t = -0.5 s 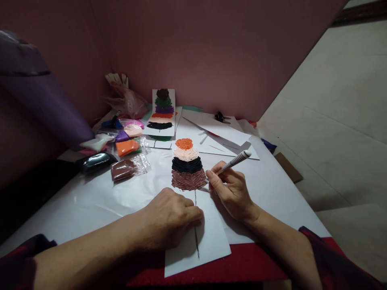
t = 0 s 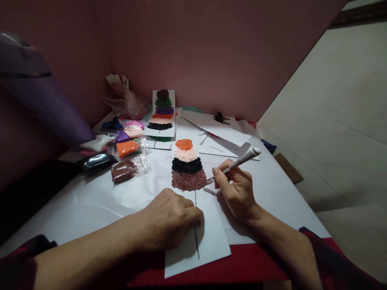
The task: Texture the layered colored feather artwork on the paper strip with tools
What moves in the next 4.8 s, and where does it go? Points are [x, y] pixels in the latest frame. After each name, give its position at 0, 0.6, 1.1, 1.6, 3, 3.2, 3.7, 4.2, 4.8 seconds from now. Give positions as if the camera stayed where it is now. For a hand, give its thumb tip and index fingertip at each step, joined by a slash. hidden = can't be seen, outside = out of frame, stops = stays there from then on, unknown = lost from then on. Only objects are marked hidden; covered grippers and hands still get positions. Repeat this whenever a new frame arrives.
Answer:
metal fork with white striped handle: [232, 167] [227, 168] [227, 167] [233, 165] [222, 177] [221, 177] [233, 175] [228, 175] [231, 163]
left hand: [187, 214]/[197, 223] [187, 214]/[195, 223] [188, 214]/[197, 221] [187, 214]/[196, 223] [199, 231]/[190, 236] [200, 231]/[190, 235] [199, 231]/[189, 234] [199, 232]/[189, 236] [196, 228]/[188, 236]
right hand: [214, 170]/[216, 180] [210, 171]/[214, 182] [211, 171]/[215, 181] [218, 166]/[222, 175] [202, 179]/[202, 185] [201, 179]/[201, 185] [207, 175]/[206, 180] [205, 173]/[205, 174] [213, 160]/[213, 166]

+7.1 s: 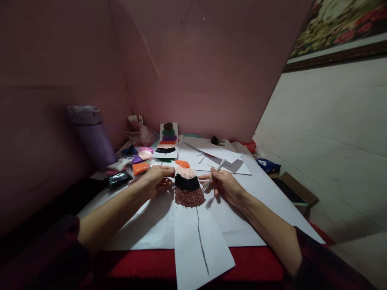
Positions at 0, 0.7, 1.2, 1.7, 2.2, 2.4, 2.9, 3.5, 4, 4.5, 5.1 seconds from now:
left hand: [179, 172]/[177, 173] [183, 169]/[181, 171] [180, 168]/[180, 168] [178, 166]/[181, 164] unknown
right hand: [208, 167]/[200, 179] [213, 163]/[215, 177] [213, 165]/[214, 178] [214, 163]/[215, 176] [212, 165]/[213, 178] [211, 166]/[213, 180] [210, 168]/[210, 181] [212, 167]/[210, 180] [209, 168]/[207, 180] [210, 167]/[208, 179] [222, 159]/[220, 170]

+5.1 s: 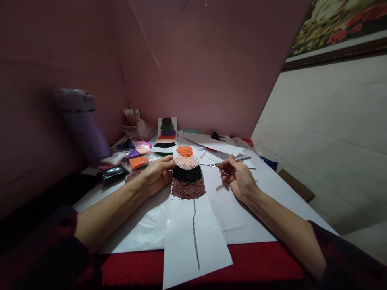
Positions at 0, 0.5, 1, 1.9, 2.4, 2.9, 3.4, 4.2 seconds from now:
metal fork with white striped handle: [227, 162] [229, 162] [229, 162] [228, 162] [227, 162] [226, 163] [231, 158] [193, 151]
left hand: [180, 162]/[186, 157] [183, 165]/[188, 155] [184, 164]/[190, 158] [181, 168]/[177, 159] [181, 170]/[178, 160] [178, 168]/[178, 157] [182, 162]/[184, 166] [189, 160]/[188, 169]
right hand: [227, 150]/[226, 162] [226, 150]/[224, 163] [225, 149]/[224, 163] [223, 151]/[223, 164] [222, 152]/[222, 164] [222, 151]/[222, 164] [224, 149]/[223, 158] [211, 152]/[211, 159]

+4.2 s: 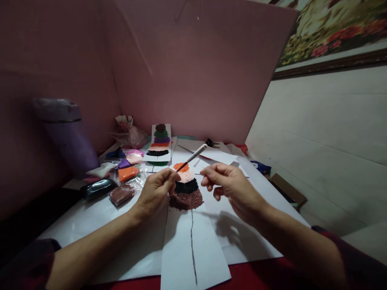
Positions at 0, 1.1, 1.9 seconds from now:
metal fork with white striped handle: [184, 164] [185, 174] [170, 184]
left hand: [179, 173]/[179, 182] [181, 180]/[180, 188] [169, 161]/[166, 174]
right hand: [202, 167]/[202, 173] [223, 155]/[210, 168] [216, 157]/[209, 169]

